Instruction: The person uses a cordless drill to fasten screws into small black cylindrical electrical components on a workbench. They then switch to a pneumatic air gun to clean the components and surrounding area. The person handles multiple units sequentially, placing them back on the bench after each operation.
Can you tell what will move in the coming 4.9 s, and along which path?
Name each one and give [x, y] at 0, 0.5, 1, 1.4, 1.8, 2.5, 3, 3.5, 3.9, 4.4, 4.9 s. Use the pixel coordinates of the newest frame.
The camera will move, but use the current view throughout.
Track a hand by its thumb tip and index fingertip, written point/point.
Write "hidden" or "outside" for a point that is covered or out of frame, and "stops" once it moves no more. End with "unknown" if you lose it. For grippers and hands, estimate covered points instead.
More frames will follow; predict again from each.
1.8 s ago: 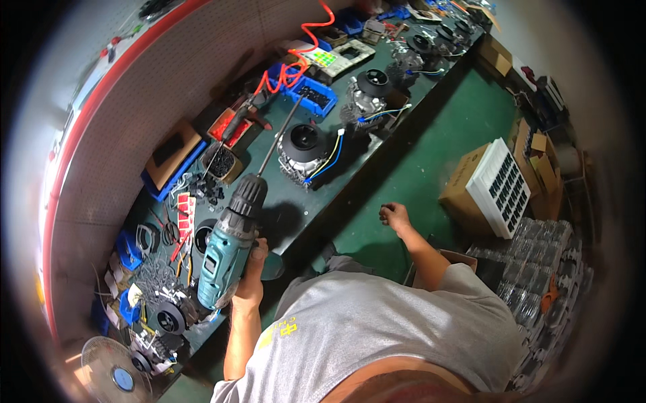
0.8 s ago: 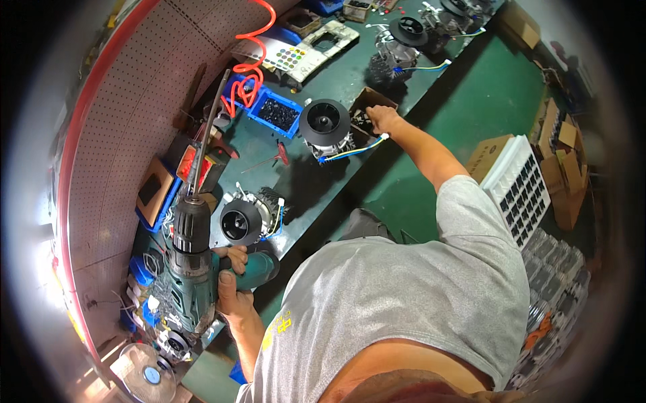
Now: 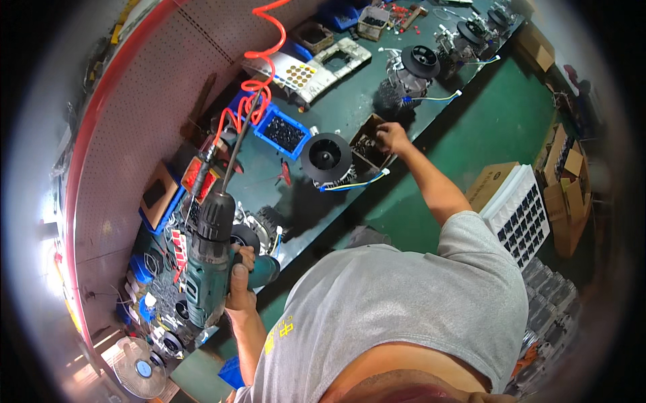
teal cordless drill: [210, 262] [231, 263] [239, 270] [243, 264] [246, 260] [271, 265] [259, 354] outside outside outside [178, 395]
handful of small screws: [381, 136] [379, 132] [386, 139] [387, 136] [391, 139] hidden hidden [249, 356] [215, 373] [182, 371] [175, 370]
left hand: [239, 267]/[235, 244] [261, 269]/[254, 248] [268, 276]/[260, 255] [273, 269]/[264, 250] [278, 266]/[268, 246] [297, 268]/[286, 258] [277, 356]/[266, 351] outside outside outside/[208, 401] [184, 399]/[182, 394]
right hand: [375, 133]/[375, 132] [386, 128]/[378, 125] [386, 132]/[383, 130] [394, 126]/[381, 126] [388, 124]/[383, 131] [370, 131]/[372, 129] [375, 217]/[373, 215] [245, 358]/[241, 353] [209, 372]/[209, 372] [175, 369]/[178, 369] [170, 368]/[170, 367]

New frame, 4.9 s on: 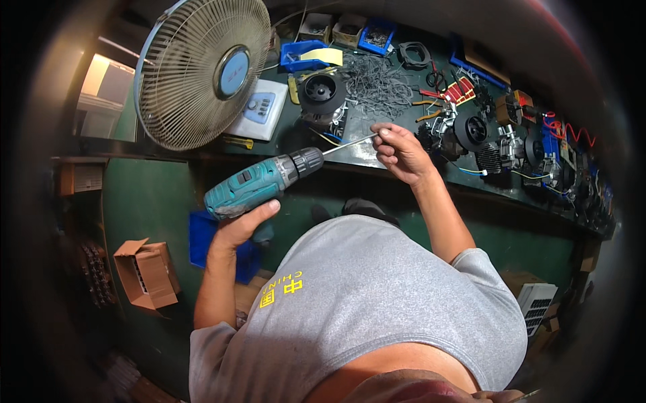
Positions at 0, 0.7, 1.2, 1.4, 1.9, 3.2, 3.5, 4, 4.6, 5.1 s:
teal cordless drill: [260, 182] [309, 35] [294, 51] [288, 58] [281, 75] [316, 38] [321, 41] [316, 43] [315, 46] [275, 72]
left hand: [275, 204]/[273, 189] [313, 61]/[313, 41] [303, 77]/[299, 62] [299, 83]/[296, 70] [293, 99]/[290, 83] [313, 63]/[315, 48] [317, 64]/[321, 50] [313, 67]/[318, 54] [317, 69]/[318, 54] [293, 90]/[283, 74]
right hand: [384, 130]/[376, 129] [349, 90]/[345, 90] [376, 98]/[372, 94] [371, 95]/[368, 93] [373, 87]/[370, 86] [343, 103]/[337, 93] [335, 111]/[337, 96] [334, 110]/[335, 95] [352, 106]/[354, 101] [358, 138]/[365, 136]

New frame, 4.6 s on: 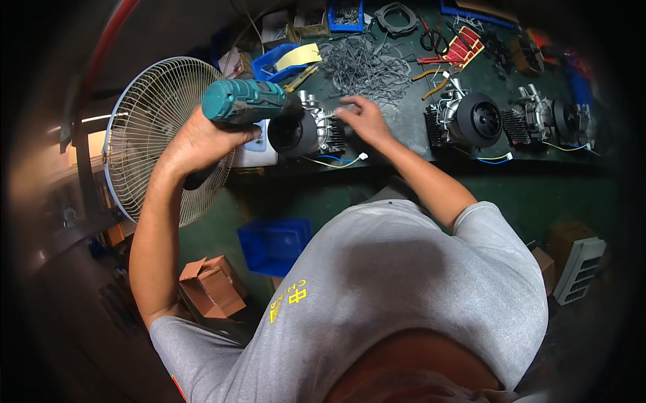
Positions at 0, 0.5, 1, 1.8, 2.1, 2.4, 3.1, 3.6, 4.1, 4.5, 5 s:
teal cordless drill: [248, 104] [220, 159] [223, 230] [231, 249] [229, 246] [228, 242] [218, 216] [226, 151] [226, 146] [228, 151] [208, 193]
left hand: [260, 132]/[258, 107] [244, 173]/[230, 153] [243, 239]/[234, 224] [245, 258]/[241, 245] [243, 256]/[238, 243] [240, 250]/[237, 246] [232, 229]/[226, 216] [229, 185]/[231, 153] [227, 179]/[230, 151] [230, 183]/[232, 153] [224, 216]/[218, 186]
right hand: [340, 114]/[343, 104] [366, 133]/[373, 128] [370, 146]/[372, 146] [289, 169]/[287, 171] [289, 165]/[287, 169] [287, 162]/[283, 164] [309, 155]/[310, 155] [333, 144]/[339, 138] [333, 145]/[341, 143] [333, 144]/[339, 141] [355, 144]/[351, 137]

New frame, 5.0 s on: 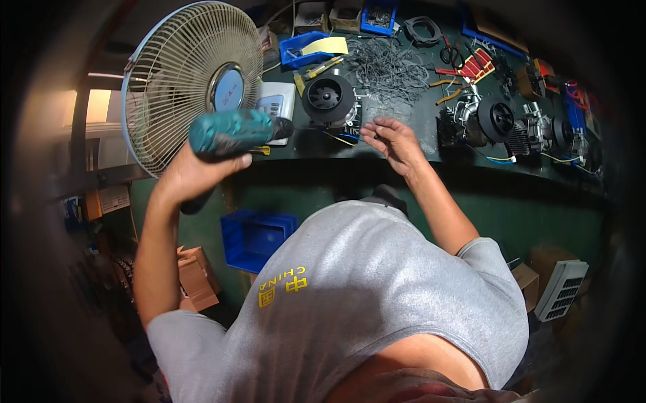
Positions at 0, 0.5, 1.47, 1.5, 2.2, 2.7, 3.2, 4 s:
teal cordless drill: [236, 134] [268, 179] [277, 193] [277, 193] [285, 123] [302, 111] [305, 111] [271, 161]
left hand: [249, 161]/[248, 130] [284, 198]/[278, 181] [288, 209]/[282, 194] [288, 209]/[282, 194] [292, 153]/[295, 125] [297, 138]/[299, 116] [300, 138]/[302, 119] [290, 181]/[285, 164]
right hand: [378, 126]/[374, 121] [370, 123]/[366, 123] [349, 128]/[339, 129] [348, 129]/[338, 130] [352, 131]/[356, 127] [352, 131]/[356, 128] [351, 131]/[357, 128] [379, 115]/[374, 109]

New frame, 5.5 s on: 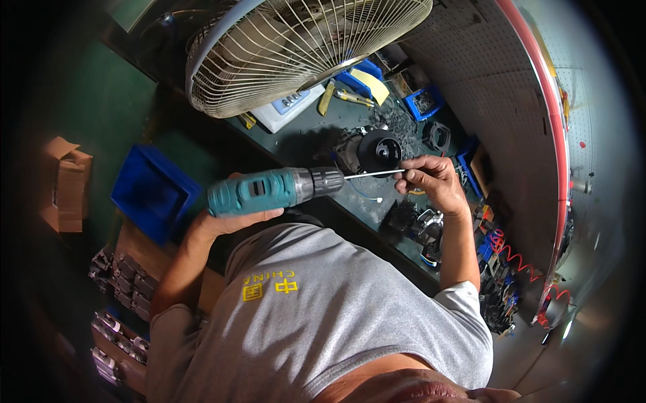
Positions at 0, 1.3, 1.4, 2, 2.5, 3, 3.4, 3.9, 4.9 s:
teal cordless drill: [271, 190] [330, 116] [333, 115] [365, 110] [415, 105] [412, 100] [409, 99] [430, 104] [203, 137]
metal motor unit with black cylindrical fan: [369, 154] [370, 154] [370, 154] [371, 155] [363, 149] [349, 146] [352, 145] [362, 146] [364, 160]
left hand: [279, 215]/[280, 192] [331, 155]/[330, 136] [335, 153]/[334, 132] [349, 143]/[328, 131] [395, 127]/[363, 106] [401, 126]/[398, 110] [395, 129]/[391, 109] [414, 139]/[399, 109] [203, 155]/[190, 142]
right hand: [410, 170]/[404, 164] [380, 121]/[369, 118] [380, 122]/[367, 118] [380, 124]/[369, 121] [380, 115]/[376, 111] [358, 118]/[356, 120] [359, 117]/[357, 119] [367, 116]/[366, 122] [417, 153]/[413, 152]

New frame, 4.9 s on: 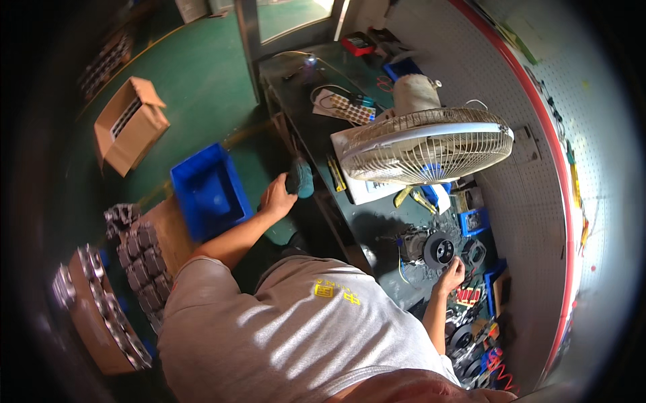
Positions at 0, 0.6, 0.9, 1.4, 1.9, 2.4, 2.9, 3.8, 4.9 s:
pneumatic tool with orange coiled hose: hidden hidden [490, 337] [490, 337] [490, 337] [495, 332] [493, 338] [474, 397] [517, 275]
left hand: [293, 192]/[287, 176] [302, 124]/[297, 114] [297, 146]/[295, 132] [351, 272]/[354, 269] [487, 364]/[491, 361] [493, 330]/[497, 324] [491, 335]/[497, 334] [459, 395]/[481, 392] [514, 281]/[516, 277]
right hand: [457, 257]/[453, 256] [334, 354]/[332, 356] [331, 345]/[330, 345] [348, 357]/[348, 356] [333, 374]/[332, 373] [320, 394]/[314, 393] [333, 401]/[329, 400] outside/[498, 400] [440, 270]/[454, 259]

